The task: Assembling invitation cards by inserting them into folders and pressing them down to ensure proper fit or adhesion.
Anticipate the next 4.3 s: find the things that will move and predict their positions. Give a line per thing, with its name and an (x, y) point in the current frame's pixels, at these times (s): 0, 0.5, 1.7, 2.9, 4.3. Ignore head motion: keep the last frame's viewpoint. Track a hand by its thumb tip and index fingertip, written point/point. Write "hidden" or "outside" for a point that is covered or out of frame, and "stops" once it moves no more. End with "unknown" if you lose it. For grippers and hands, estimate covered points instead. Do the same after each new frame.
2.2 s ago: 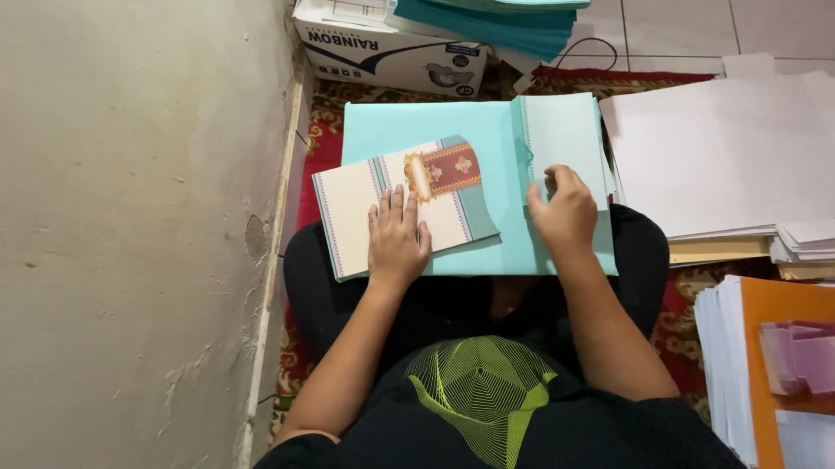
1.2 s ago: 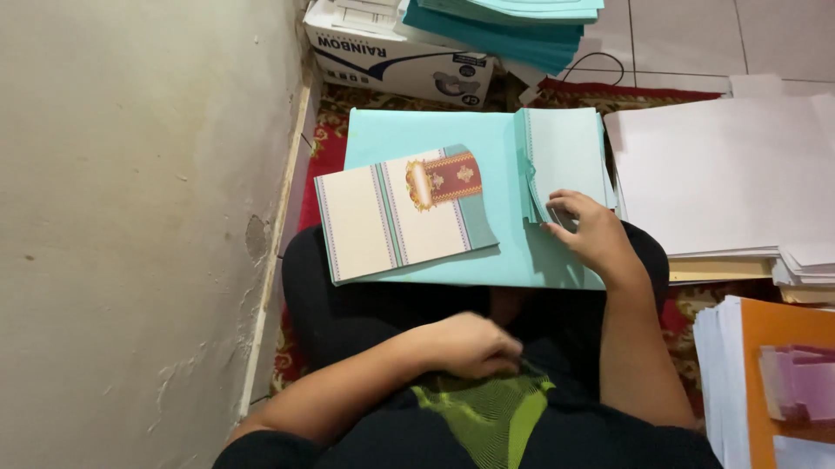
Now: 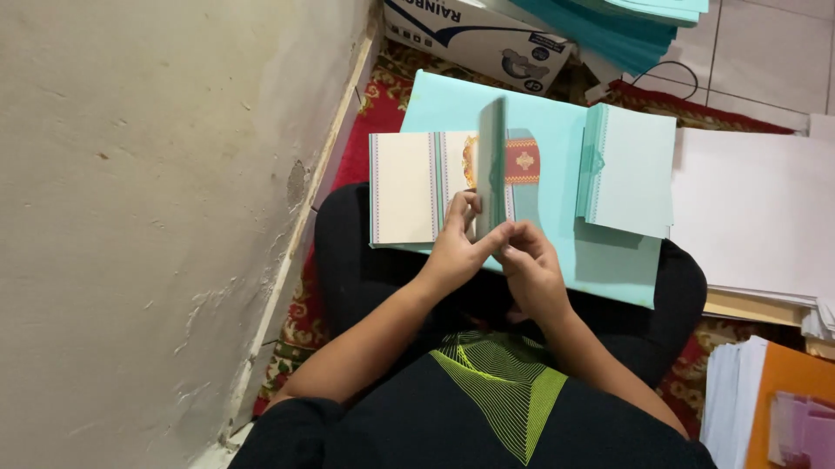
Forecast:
cream and teal invitation card: (492, 167) (528, 182) (441, 183) (442, 183) (451, 184)
left hand: (516, 226)/(484, 212) (506, 243)/(500, 199) (459, 247)/(444, 193) stops
right hand: (503, 245)/(502, 239) (520, 224)/(512, 200) (496, 200)/(503, 190) (501, 198)/(509, 184) (512, 216)/(503, 196)

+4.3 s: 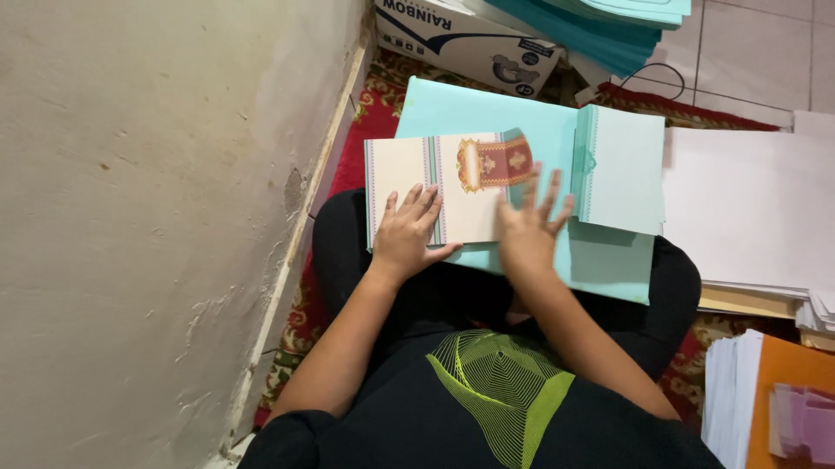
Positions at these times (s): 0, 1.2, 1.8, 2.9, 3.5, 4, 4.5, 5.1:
left hand: (459, 247)/(442, 198) (456, 215)/(462, 188) (455, 215)/(462, 189) (467, 180)/(462, 151) (467, 204)/(466, 172) (467, 205)/(465, 172) (472, 175)/(455, 147) (469, 177)/(450, 147)
right hand: (508, 219)/(499, 199) (473, 191)/(488, 156) (466, 168)/(487, 135) (472, 179)/(490, 148) (473, 185)/(489, 149) (478, 185)/(492, 150) (481, 185)/(492, 153) (479, 171)/(493, 138)

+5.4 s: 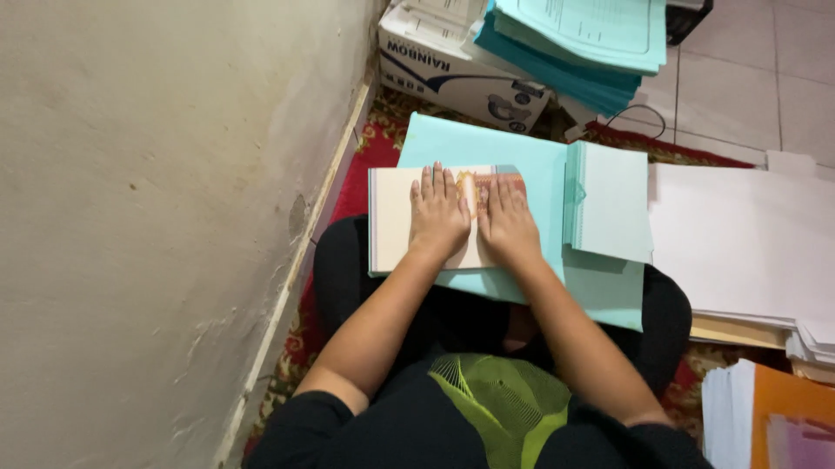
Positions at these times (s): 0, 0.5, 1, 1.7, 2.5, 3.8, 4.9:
cream and teal invitation card: (613, 202) (613, 202) (613, 202) (613, 202) (613, 202) (612, 199) (445, 219)
left hand: (466, 202)/(447, 174) (474, 251)/(472, 218) (464, 189)/(449, 163) (455, 223)/(436, 194) (460, 240)/(451, 205) (457, 242)/(451, 208) (397, 222)/(378, 209)
right hand: (480, 211)/(491, 184) (475, 227)/(492, 190) (477, 227)/(493, 191) (477, 228)/(492, 191) (496, 225)/(496, 212) (598, 251)/(595, 242) (501, 263)/(517, 226)

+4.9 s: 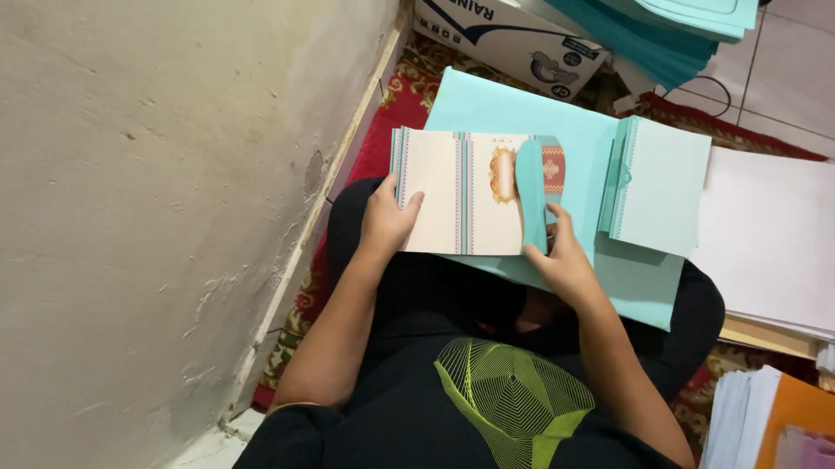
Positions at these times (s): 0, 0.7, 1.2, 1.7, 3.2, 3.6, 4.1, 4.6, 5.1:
left hand: (420, 191)/(401, 175) (415, 187)/(400, 181) (418, 188)/(402, 179) (417, 189)/(401, 182) (483, 188)/(471, 153) (479, 187)/(470, 154) (490, 164)/(478, 132) (490, 195)/(479, 158) (489, 195)/(489, 161)
right hand: (530, 247)/(552, 208) (550, 231)/(552, 214) (469, 249)/(484, 211) (492, 206)/(523, 171) (506, 203)/(523, 167) (509, 189)/(524, 156) (511, 207)/(525, 172) (514, 209)/(524, 174) (509, 212)/(518, 178)

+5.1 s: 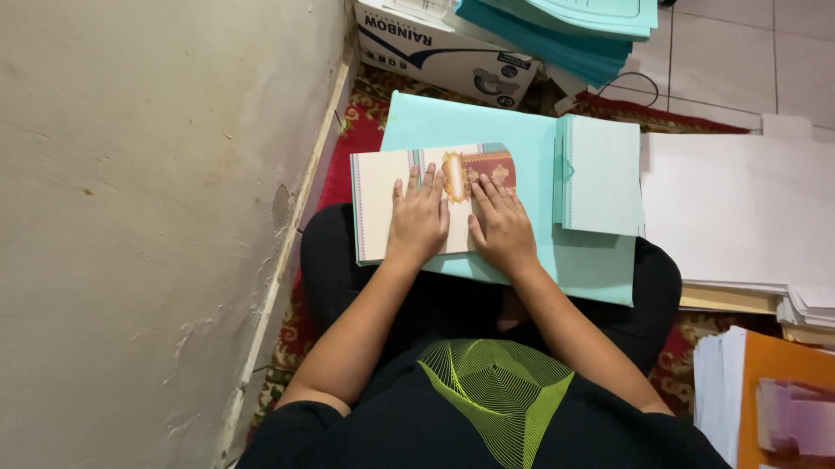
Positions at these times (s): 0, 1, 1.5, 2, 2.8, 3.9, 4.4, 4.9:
left hand: (447, 203)/(442, 172) (457, 193)/(444, 165) (459, 207)/(453, 176) (460, 191)/(452, 163) (460, 198)/(445, 161) (455, 217)/(452, 182) (454, 218)/(449, 184) (452, 219)/(447, 188)
right hand: (469, 217)/(472, 184) (462, 199)/(468, 165) (466, 215)/(472, 179) (466, 215)/(472, 179) (465, 214)/(472, 179) (463, 223)/(475, 185) (557, 199)/(576, 183) (569, 200)/(584, 197)

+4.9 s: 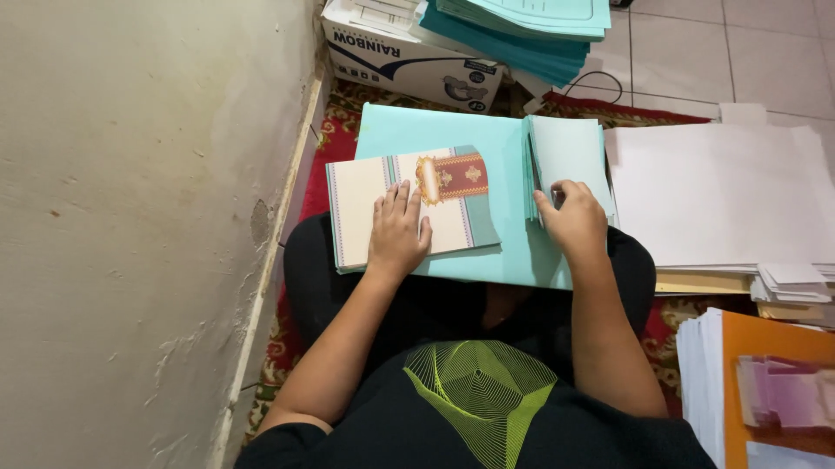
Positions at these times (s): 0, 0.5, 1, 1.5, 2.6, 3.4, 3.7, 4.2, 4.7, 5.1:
cream and teal invitation card: (570, 169) (508, 157) (416, 199) (401, 205) (400, 204) (400, 204) (408, 203) stops
left hand: (426, 221)/(419, 192) (418, 213)/(422, 195) (366, 216)/(342, 192) (354, 224)/(335, 202) (407, 217)/(395, 194) (408, 218)/(396, 194) (408, 218)/(397, 194) (403, 220)/(400, 194) (426, 210)/(410, 179) (426, 207)/(407, 175)
right hand: (537, 196)/(552, 192) (582, 190)/(565, 186) (485, 211)/(490, 187) (461, 222)/(466, 189) (461, 217)/(469, 191) (446, 243)/(460, 190) (488, 235)/(477, 207) (457, 233)/(453, 200) (438, 216)/(447, 176) (442, 230)/(452, 193)

